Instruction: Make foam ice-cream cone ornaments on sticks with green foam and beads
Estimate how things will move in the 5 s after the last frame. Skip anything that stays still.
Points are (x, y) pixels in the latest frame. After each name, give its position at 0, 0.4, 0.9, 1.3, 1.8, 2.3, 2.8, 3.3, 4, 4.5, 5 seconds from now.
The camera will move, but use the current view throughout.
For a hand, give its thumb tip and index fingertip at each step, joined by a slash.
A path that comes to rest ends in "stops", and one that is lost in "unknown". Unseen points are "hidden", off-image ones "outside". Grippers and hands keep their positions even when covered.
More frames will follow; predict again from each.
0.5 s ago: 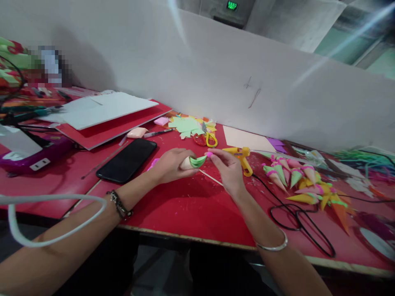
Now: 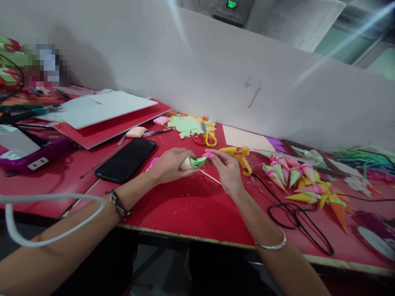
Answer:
foam ice-cream cone with green swirl: (192, 163) (192, 163) (192, 162) (192, 160) (192, 166) (204, 163) (200, 155) (195, 151) (198, 153) (192, 150) (188, 150)
small pink bead: (207, 154) (207, 154) (206, 155) (207, 154) (209, 156) (218, 151) (204, 138) (192, 136) (194, 138) (186, 137) (182, 137)
left hand: (197, 170)/(195, 161) (198, 169)/(196, 160) (199, 169)/(195, 160) (198, 163)/(197, 162) (193, 155)/(194, 161) (199, 159)/(203, 167) (196, 159)/(198, 160) (197, 155)/(199, 158) (199, 157)/(201, 160) (194, 154)/(196, 161) (194, 150)/(195, 161)
right hand: (210, 155)/(207, 150) (209, 156)/(206, 151) (207, 157)/(204, 154) (202, 162)/(198, 151) (203, 163)/(202, 160) (215, 152)/(213, 154) (208, 156)/(210, 149) (194, 169)/(191, 164) (196, 168)/(192, 164) (186, 177)/(184, 178) (199, 162)/(197, 166)

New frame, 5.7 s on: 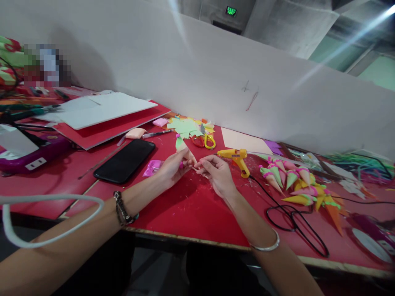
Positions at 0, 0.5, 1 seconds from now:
foam ice-cream cone with green swirl: (185, 151) (192, 156) (195, 159)
small pink bead: (178, 136) (190, 140) (195, 142)
left hand: (191, 151)/(191, 158) (197, 156)/(197, 164) (201, 160)/(200, 166)

